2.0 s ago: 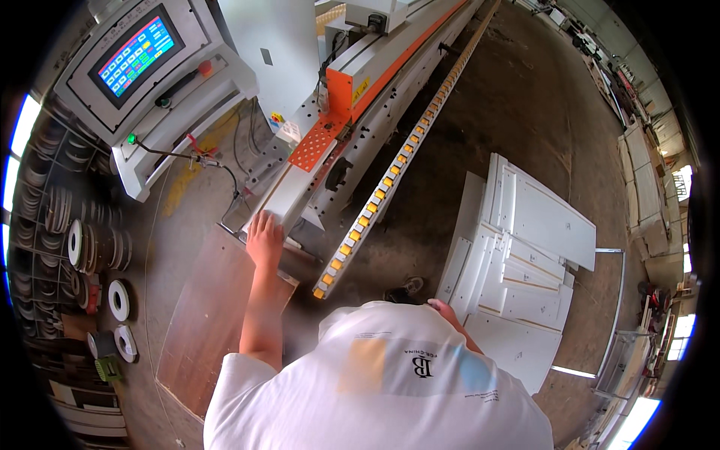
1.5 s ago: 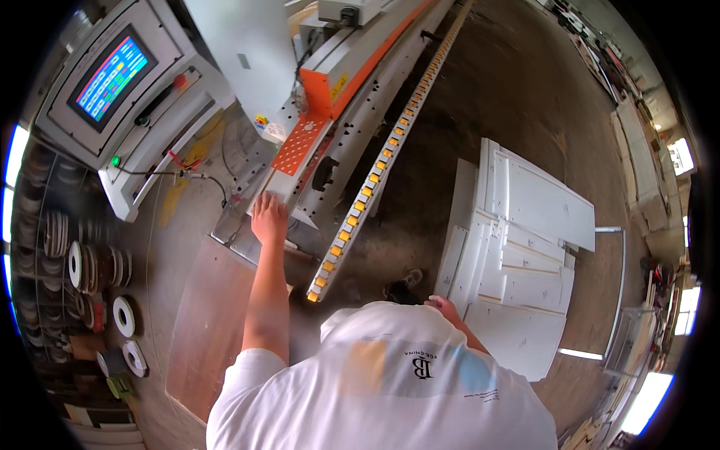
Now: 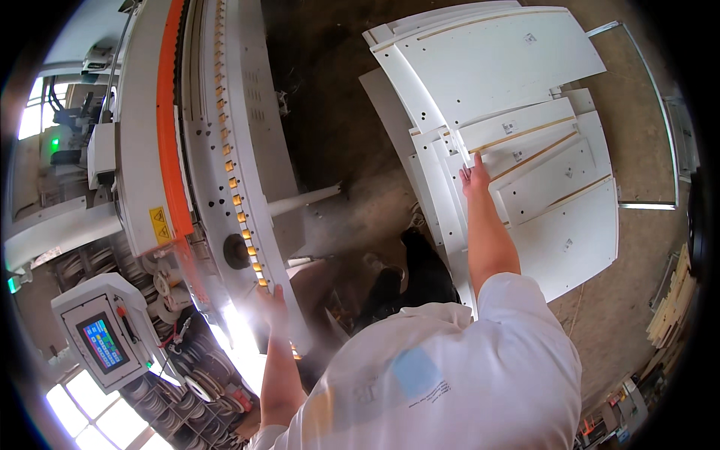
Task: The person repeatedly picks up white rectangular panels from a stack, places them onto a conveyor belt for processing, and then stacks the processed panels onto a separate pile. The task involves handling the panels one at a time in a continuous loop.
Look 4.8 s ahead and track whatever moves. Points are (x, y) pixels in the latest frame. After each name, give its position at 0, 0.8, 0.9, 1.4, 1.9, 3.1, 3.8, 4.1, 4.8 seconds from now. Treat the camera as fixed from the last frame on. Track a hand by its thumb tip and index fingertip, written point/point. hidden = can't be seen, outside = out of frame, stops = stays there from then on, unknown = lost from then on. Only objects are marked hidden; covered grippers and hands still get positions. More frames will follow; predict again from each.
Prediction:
narrow white grooved panel: (520, 128) (485, 159) (485, 159) (453, 204) (366, 301) (222, 338) (209, 307) (208, 312) hidden
white panel with four holes: hidden hidden hidden (495, 194) (467, 237) (331, 284) (348, 279) (369, 280) (311, 304)
left hand: (278, 287)/(259, 285) (275, 288)/(256, 284) (276, 288)/(256, 285) (368, 271)/(352, 247) (357, 317)/(324, 303) (259, 337)/(246, 335) (235, 300)/(225, 298) (276, 313)/(255, 305) (326, 352)/(281, 347)
right hand: (477, 154)/(474, 162) (465, 177)/(461, 179) (466, 175)/(462, 176) (437, 217)/(436, 213) (374, 294)/(379, 262) (330, 317)/(333, 295) (343, 318)/(346, 295) (349, 322)/(351, 299) (318, 351)/(310, 322)

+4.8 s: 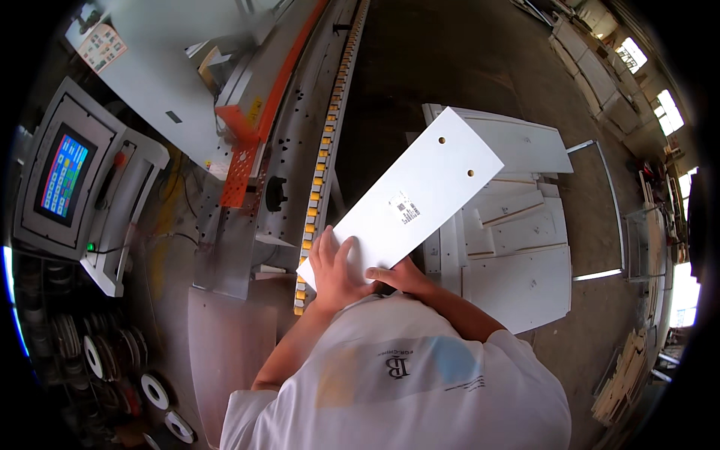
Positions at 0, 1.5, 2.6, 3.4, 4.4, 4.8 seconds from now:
white panel with four holes: (403, 202) (361, 226) (351, 228) (346, 233) (305, 215) (317, 176)
left hand: (372, 278)/(352, 238) (340, 245)/(348, 249) (263, 215)/(276, 219) (289, 227)/(296, 232) (290, 225)/(267, 230) (294, 184)/(271, 188)
right hand: (369, 271)/(369, 241) (410, 243)/(409, 230) (425, 267)/(424, 256) (429, 262)/(427, 253) (389, 223)/(384, 213) (388, 177)/(383, 174)

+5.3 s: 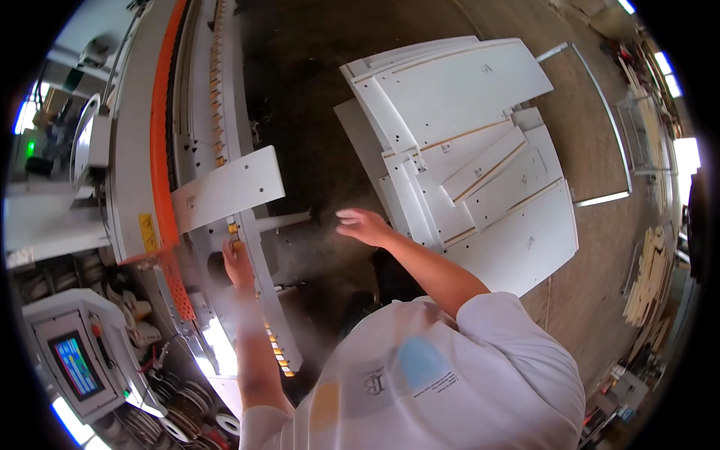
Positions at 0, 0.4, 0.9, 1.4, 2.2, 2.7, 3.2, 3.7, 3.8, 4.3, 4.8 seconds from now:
narrow white grooved panel: (486, 164) (486, 164) (480, 166) (472, 170) (437, 192) (380, 235) (292, 320) (272, 350) (269, 352) (210, 357) (194, 342)
left hand: (241, 246)/(223, 239) (252, 254)/(228, 241) (252, 256)/(226, 243) (253, 255)/(227, 243) (256, 253)/(232, 239) (348, 297)/(325, 274) (296, 353)/(271, 350) (289, 371)/(264, 372) (288, 372)/(264, 374) (258, 365)/(239, 364) (225, 339)/(212, 338)
right hand: (340, 231)/(341, 213) (451, 206)/(449, 216) (438, 205)/(434, 215) (431, 207)/(428, 216) (418, 207)/(413, 209) (340, 288)/(339, 266) (343, 284)/(359, 291) (323, 320)/(314, 308) (318, 322)/(309, 311) (342, 308)/(334, 293) (352, 302)/(347, 290)

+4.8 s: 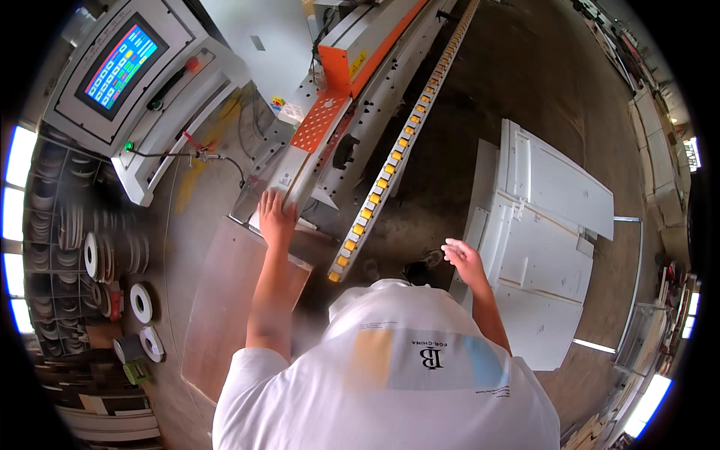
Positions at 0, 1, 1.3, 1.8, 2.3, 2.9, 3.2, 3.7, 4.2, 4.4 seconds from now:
white panel with four holes: (544, 273) (544, 273) (544, 273) (552, 275) (519, 268) (521, 286) (525, 297) (521, 249) (405, 193) (375, 198)
left hand: (291, 204)/(279, 192) (374, 192)/(358, 169) (363, 192)/(345, 171) (355, 196)/(335, 173) (363, 194)/(344, 176) (373, 193)/(354, 176) (376, 194)/(362, 179) (388, 193)/(375, 176) (369, 199)/(351, 190) (355, 204)/(328, 197)
right hand: (449, 252)/(447, 242) (480, 287)/(475, 289) (504, 287)/(498, 289) (519, 287)/(513, 294) (477, 272)/(470, 278) (488, 303)/(480, 299) (511, 323)/(497, 326) (525, 295)/(511, 306) (465, 217)/(466, 227) (435, 203)/(439, 212)

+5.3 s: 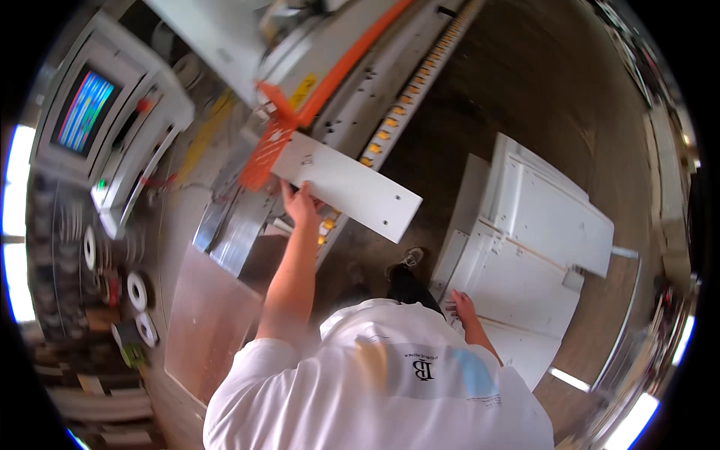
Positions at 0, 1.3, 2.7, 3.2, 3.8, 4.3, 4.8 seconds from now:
white panel with four holes: (343, 186) (292, 32) stops
large white grooved panel: (557, 214) (555, 223) (556, 221) (548, 228) (498, 233) (439, 254) (363, 258)
left hand: (308, 184)/(285, 176) (356, 186)/(344, 159) (348, 186)/(336, 161) (424, 215)/(419, 197) (405, 229)/(401, 235) (282, 280)/(292, 274) (238, 341)/(244, 328)
right hand: (453, 291)/(451, 294) (504, 258)/(492, 245) (510, 246)/(500, 244) (477, 253)/(471, 259) (512, 278)/(503, 272) (509, 291)/(499, 281) (468, 279)/(453, 274)

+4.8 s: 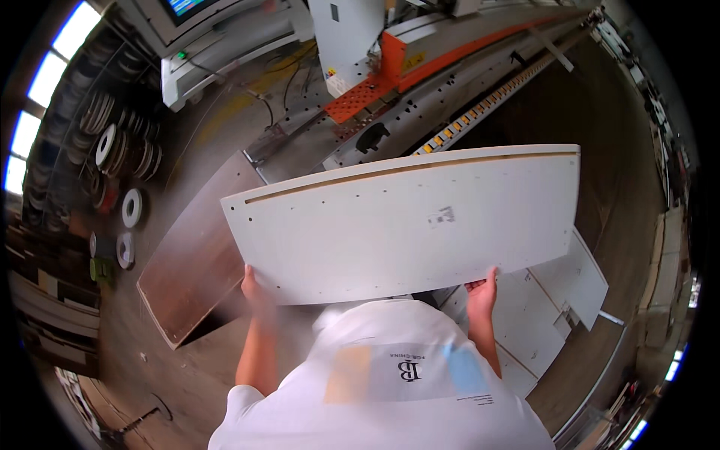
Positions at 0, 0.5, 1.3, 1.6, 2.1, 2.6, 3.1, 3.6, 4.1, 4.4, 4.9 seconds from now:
large white grooved panel: (405, 225) (306, 226) (286, 210) (309, 193) (331, 169) (386, 139) (600, 137) stops
large white grooved panel: (576, 276) (576, 276) (576, 276) (576, 276) (576, 276) (576, 276) (576, 276) (581, 249) (578, 256) (578, 252) (578, 249)
left hand: (248, 266)/(257, 257) (216, 310)/(226, 305) (223, 312)/(229, 315) (238, 298)/(245, 302) (268, 264)/(273, 270) (299, 237)/(300, 248) (365, 237)/(359, 229) (392, 274)/(396, 258) (430, 233)/(425, 228) (447, 241)/(441, 241) (465, 240)/(461, 241)
right hand: (495, 269)/(481, 263) (392, 233)/(384, 243) (365, 201)/(367, 217) (388, 180)/(389, 195) (424, 244)/(423, 252) (445, 292)/(444, 300) (480, 264)/(471, 268) (516, 254)/(505, 256) (490, 263)/(478, 265) (474, 264)/(464, 264) (496, 292)/(480, 286)

